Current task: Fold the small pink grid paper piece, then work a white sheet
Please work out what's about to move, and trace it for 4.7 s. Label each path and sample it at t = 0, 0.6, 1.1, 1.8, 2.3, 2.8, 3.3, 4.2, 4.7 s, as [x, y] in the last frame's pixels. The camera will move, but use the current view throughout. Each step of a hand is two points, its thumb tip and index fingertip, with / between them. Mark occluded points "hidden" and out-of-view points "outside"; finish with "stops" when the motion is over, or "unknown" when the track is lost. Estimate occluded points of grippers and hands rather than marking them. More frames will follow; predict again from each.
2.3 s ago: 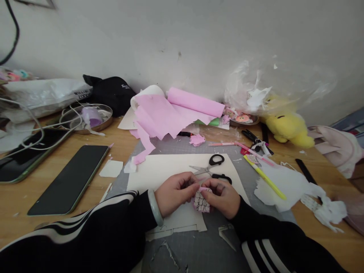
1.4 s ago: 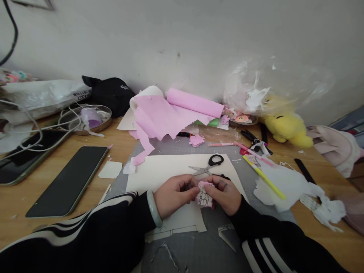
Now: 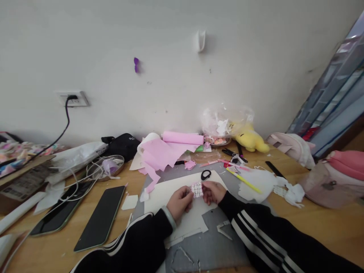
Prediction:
small pink grid paper piece: [197, 190] [196, 199] [197, 201] [194, 204] [195, 203] [252, 172] [253, 176] [257, 171] [258, 170]
left hand: [195, 194]/[191, 198] [195, 194]/[192, 201] [197, 197]/[193, 202] [195, 194]/[192, 200] [191, 190]/[192, 199] [186, 188]/[187, 192] [182, 189]/[184, 187] [261, 220]/[264, 217] [255, 213]/[259, 201]
right hand: [202, 183]/[201, 191] [198, 193]/[202, 196] [198, 193]/[200, 195] [197, 193]/[199, 198] [196, 195]/[200, 198] [256, 168]/[255, 169] [255, 181]/[260, 184] [254, 174]/[254, 174] unknown

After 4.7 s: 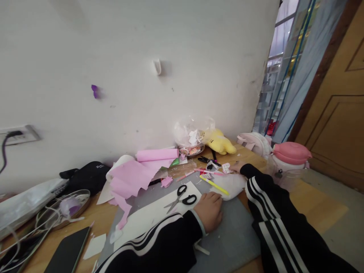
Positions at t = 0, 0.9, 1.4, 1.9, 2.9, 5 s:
thin white sheet: [230, 186] [215, 194] [169, 226] [164, 229] outside [160, 223]
yellow pen: [214, 185] [209, 183] [208, 179] [216, 180] stops
left hand: [223, 214]/[226, 202] [203, 192]/[206, 193] [152, 203]/[154, 198] [161, 233]/[165, 218] [146, 231]/[155, 230] unknown

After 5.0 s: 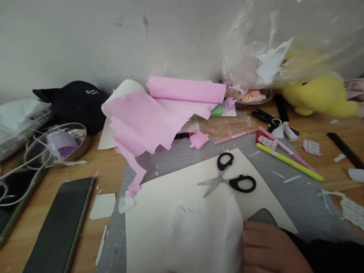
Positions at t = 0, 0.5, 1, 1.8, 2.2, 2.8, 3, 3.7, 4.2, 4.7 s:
thin white sheet: [205, 239] outside hidden outside outside outside outside outside outside outside

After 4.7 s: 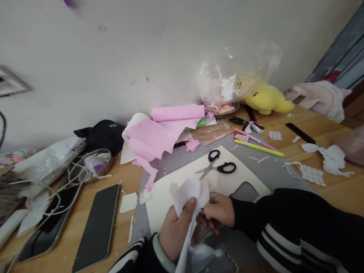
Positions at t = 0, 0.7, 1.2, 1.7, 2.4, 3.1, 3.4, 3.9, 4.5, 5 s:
left hand: [197, 198]/[204, 226] [193, 197]/[196, 210] [194, 200]/[201, 217] [194, 199]/[203, 212] [195, 201]/[203, 216] [198, 201]/[206, 218] unknown
right hand: [205, 214]/[206, 225] [201, 217]/[203, 220] [202, 214]/[199, 216] [202, 216]/[205, 224] [203, 216]/[202, 222] [203, 225]/[203, 225] [207, 227]/[206, 228] [200, 220]/[199, 223] [203, 221]/[202, 227] [201, 223]/[199, 224]

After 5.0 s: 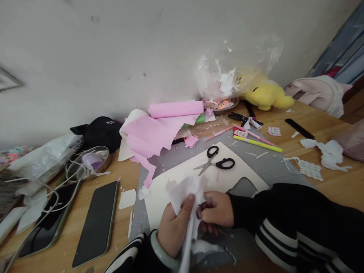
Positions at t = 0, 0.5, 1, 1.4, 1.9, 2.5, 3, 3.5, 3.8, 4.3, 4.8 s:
left hand: [195, 197]/[204, 209] [197, 198]/[207, 213] [191, 195]/[198, 207] [187, 191]/[193, 202] [193, 194]/[201, 208] [190, 194]/[198, 202] [197, 198]/[206, 213] unknown

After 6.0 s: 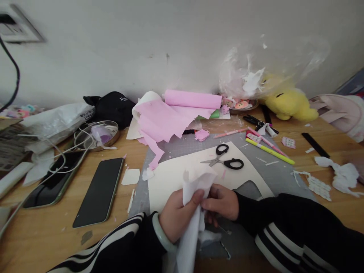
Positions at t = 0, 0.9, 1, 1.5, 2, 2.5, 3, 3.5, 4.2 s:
thin white sheet: [193, 220] [195, 214] [192, 209] stops
left hand: [201, 190]/[204, 206] [202, 192]/[205, 206] [199, 188]/[202, 202] [197, 187]/[201, 200] [199, 186]/[201, 200] [201, 189]/[204, 202] [202, 189]/[205, 203] [202, 188]/[205, 205] [197, 187]/[198, 197]
right hand: [201, 206]/[200, 203] [205, 208]/[202, 210] [205, 209]/[202, 207] [205, 208]/[201, 206] [203, 206]/[201, 205] [204, 207]/[200, 207] [201, 211]/[198, 212] [201, 209]/[200, 211] [204, 210]/[204, 208]

